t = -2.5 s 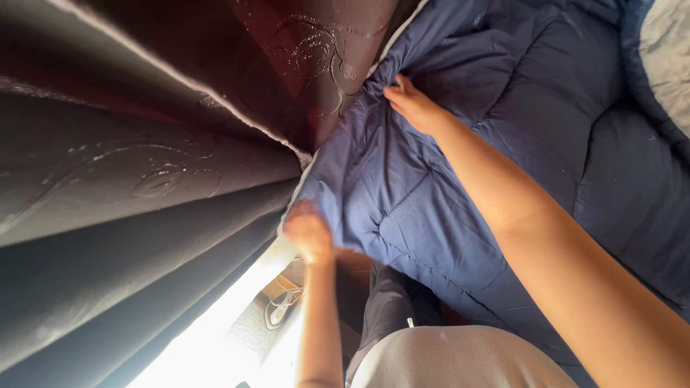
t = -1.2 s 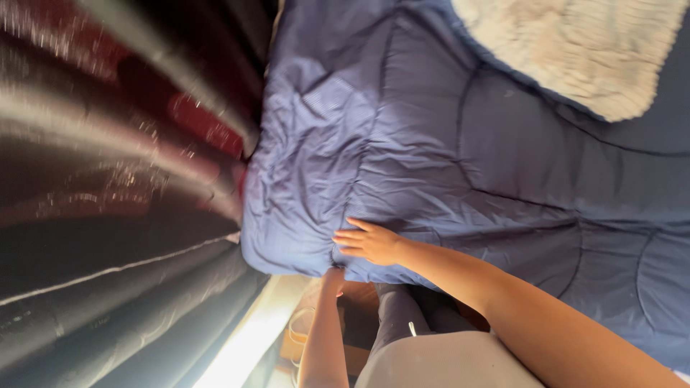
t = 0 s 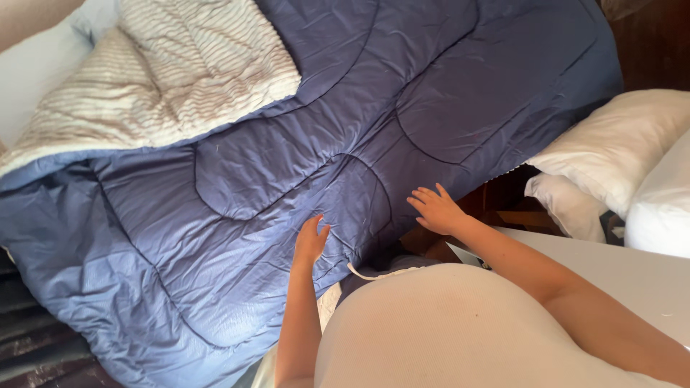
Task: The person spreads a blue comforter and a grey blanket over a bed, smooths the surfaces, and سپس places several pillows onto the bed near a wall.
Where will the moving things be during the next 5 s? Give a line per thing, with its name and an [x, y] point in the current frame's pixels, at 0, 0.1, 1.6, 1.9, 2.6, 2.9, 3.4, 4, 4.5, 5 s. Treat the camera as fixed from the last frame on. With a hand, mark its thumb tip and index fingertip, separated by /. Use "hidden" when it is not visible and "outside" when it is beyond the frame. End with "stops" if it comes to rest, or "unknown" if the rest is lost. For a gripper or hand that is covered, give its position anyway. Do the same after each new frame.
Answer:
blue comforter with grey ribbed lining: [313, 145] [313, 145] [313, 145] [313, 145] [313, 145] [313, 145] [313, 145] [313, 145] [313, 145] outside
left hand: [328, 227]/[321, 216] [332, 221]/[324, 207] [405, 146]/[390, 128] [400, 133]/[388, 109] [478, 62]/[465, 40] [550, 15]/outside outside outside outside [626, 43]/[607, 61]
right hand: [420, 220]/[410, 199] [424, 215]/[416, 192] [482, 131]/[469, 113] [478, 119]/[467, 96] [546, 53]/[534, 34] [610, 6]/outside outside outside outside outside

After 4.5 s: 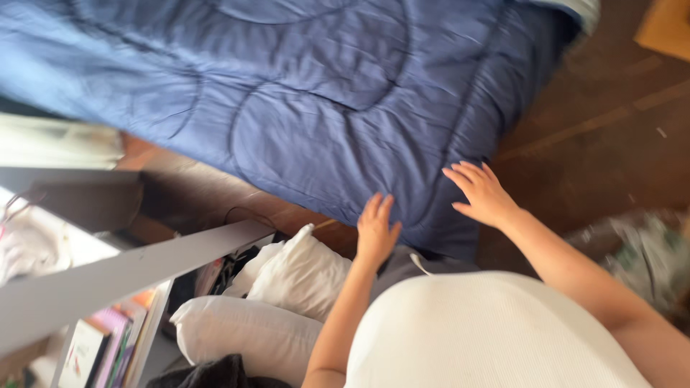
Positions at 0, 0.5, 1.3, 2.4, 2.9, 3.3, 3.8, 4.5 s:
blue comforter with grey ribbed lining: [280, 70] [354, 98] [398, 157] [372, 72] [372, 72] [372, 72] [372, 72] outside
left hand: [397, 226]/[388, 199] [388, 242]/[373, 237] [415, 248]/[411, 255] [464, 256]/[453, 247] [576, 98]/[549, 75] [544, 24]/[508, 21] outside/[483, 9] outside
right hand: [453, 208]/[444, 172] [442, 196]/[434, 165] [423, 219]/[422, 216] [510, 229]/[486, 208] [671, 71]/[665, 28] outside outside outside

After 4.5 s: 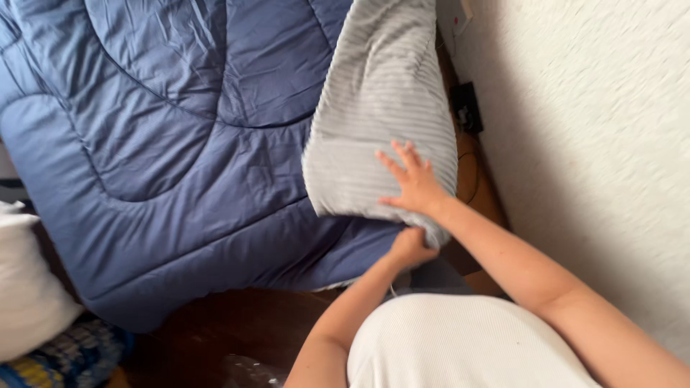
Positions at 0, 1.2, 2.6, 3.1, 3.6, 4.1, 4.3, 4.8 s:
blue comforter with grey ribbed lining: [194, 119] [324, 91] [339, 96] [214, 80] stops
left hand: [434, 253]/[423, 243] [399, 123]/[382, 107] [462, 193]/[460, 186] [460, 198]/[463, 177] [475, 191]/[476, 151] [510, 213]/[498, 184] [533, 212]/[520, 183] [560, 214]/[545, 185]
right hand: [380, 204]/[379, 154] [527, 173]/[540, 164] [456, 139]/[446, 145] [507, 180]/[510, 165] [596, 170]/[622, 129] outside outside [676, 90]/outside

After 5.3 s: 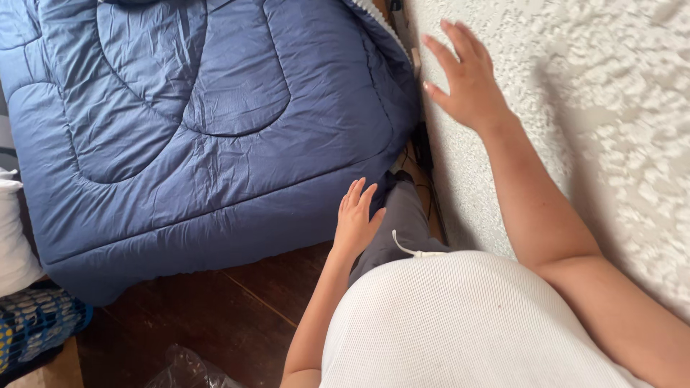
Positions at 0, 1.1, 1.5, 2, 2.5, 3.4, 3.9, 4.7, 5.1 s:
blue comforter with grey ribbed lining: [199, 97] [199, 97] [199, 97] [199, 97] [199, 97] outside outside outside outside
left hand: [382, 212]/[372, 187] [314, 57]/[298, 38] [304, 45]/[286, 26] outside outside outside outside outside outside
right hand: [427, 88]/[424, 41] outside outside outside outside outside outside outside outside

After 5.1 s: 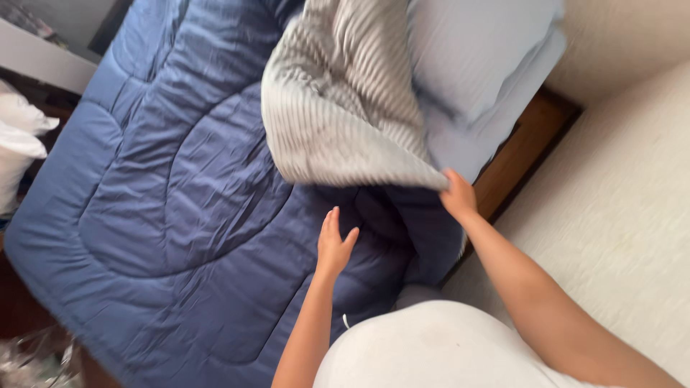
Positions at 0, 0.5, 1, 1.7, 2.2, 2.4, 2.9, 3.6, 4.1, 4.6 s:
blue comforter with grey ribbed lining: [232, 172] [266, 136] [268, 120] [285, 144] [285, 144] [285, 144] [285, 144] [285, 144] outside outside
left hand: [358, 230]/[338, 206] [358, 157]/[329, 173] [382, 133]/[376, 135] [455, 198]/[457, 185] [425, 211]/[423, 199] [444, 174]/[438, 163] [503, 62]/[487, 49] [496, 66]/[488, 54] outside outside
right hand: [444, 188]/[443, 175] [557, 210]/[564, 193] [556, 217]/[565, 208] [560, 196]/[593, 179] [529, 147]/[548, 124] [536, 84]/[550, 55] outside outside outside outside

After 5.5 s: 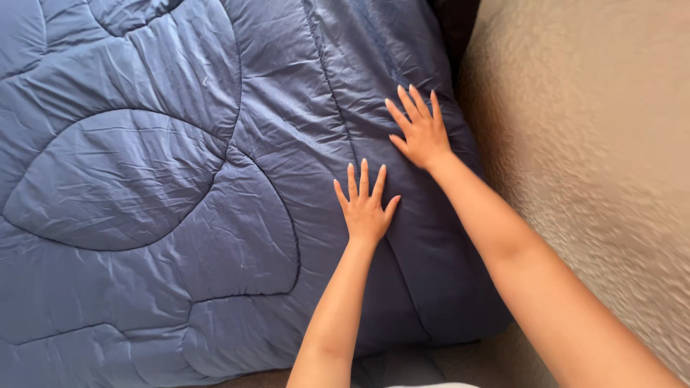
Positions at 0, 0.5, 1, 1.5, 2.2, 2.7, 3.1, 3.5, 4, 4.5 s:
blue comforter with grey ribbed lining: [221, 178] [234, 155] [239, 155] [240, 179] [222, 171] [202, 178] [203, 225] [235, 250] [230, 289] [212, 303]
left hand: [397, 197]/[383, 167] [396, 182]/[382, 153] [402, 173]/[388, 144] [460, 235]/[457, 212] [363, 255]/[372, 240] [365, 178]/[349, 151] [273, 199]/[251, 189] [279, 303]/[262, 291] [206, 351]/[188, 355] [187, 378]/[180, 386]
right hand: [391, 138]/[388, 101] [387, 81]/[404, 51] [415, 110]/[421, 88] [470, 275]/[477, 258] [457, 238]/[483, 226] [359, 141]/[368, 112] [335, 149]/[341, 122] [257, 267]/[236, 250] [279, 379]/[256, 369] [204, 355]/[186, 356]

